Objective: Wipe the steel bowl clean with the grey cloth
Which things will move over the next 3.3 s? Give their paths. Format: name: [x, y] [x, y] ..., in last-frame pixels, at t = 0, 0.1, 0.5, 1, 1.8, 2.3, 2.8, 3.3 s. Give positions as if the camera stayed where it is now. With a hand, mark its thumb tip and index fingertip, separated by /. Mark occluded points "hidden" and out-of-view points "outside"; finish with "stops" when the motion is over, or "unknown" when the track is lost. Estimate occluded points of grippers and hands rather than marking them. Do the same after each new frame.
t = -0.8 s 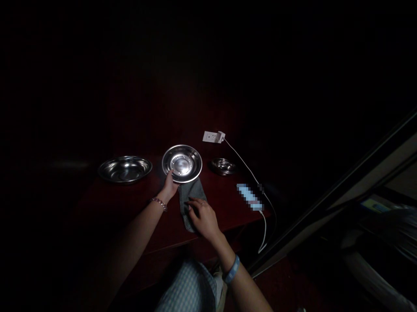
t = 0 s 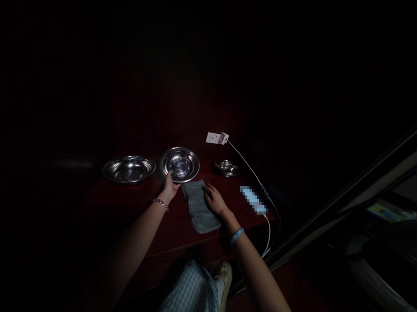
right hand: [204, 193]/[201, 186] [199, 192]/[197, 186] [186, 191]/[186, 189] [185, 191]/[186, 188] [185, 190]/[184, 188] [182, 192]/[184, 185] [198, 191]/[193, 186] [189, 227]/[182, 213]

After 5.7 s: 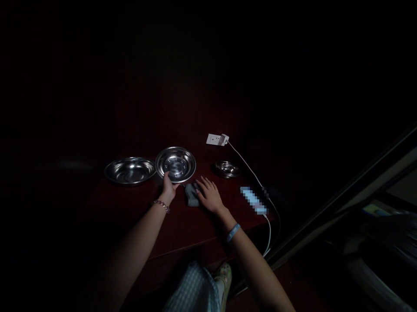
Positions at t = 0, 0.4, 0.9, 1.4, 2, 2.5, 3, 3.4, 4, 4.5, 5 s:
round steel bowl: [175, 165] [179, 164] [179, 165] [179, 165] [179, 163] [180, 164] [180, 165] [182, 166] [194, 173] [199, 176] [199, 176]
grey cloth: [195, 194] [198, 195] [196, 196] [197, 195] [195, 198] [190, 206] [213, 209] [212, 222] [226, 212] [224, 175] [213, 183]
left hand: [169, 171]/[171, 167] [171, 171]/[175, 169] [171, 171]/[175, 169] [171, 171]/[175, 168] [171, 170]/[174, 167] [172, 171]/[176, 169] [172, 171]/[176, 168] [174, 172]/[177, 169] [184, 175]/[187, 174] [189, 175]/[193, 175] [187, 176]/[192, 177]
right hand: [196, 190]/[196, 180] [187, 201]/[184, 191] [199, 194]/[198, 186] [191, 196]/[190, 186] [192, 200]/[190, 193] [186, 211]/[182, 212] [203, 207]/[205, 198] [197, 230]/[201, 207] [223, 223]/[217, 206] [224, 179]/[222, 169] [212, 185]/[205, 183]

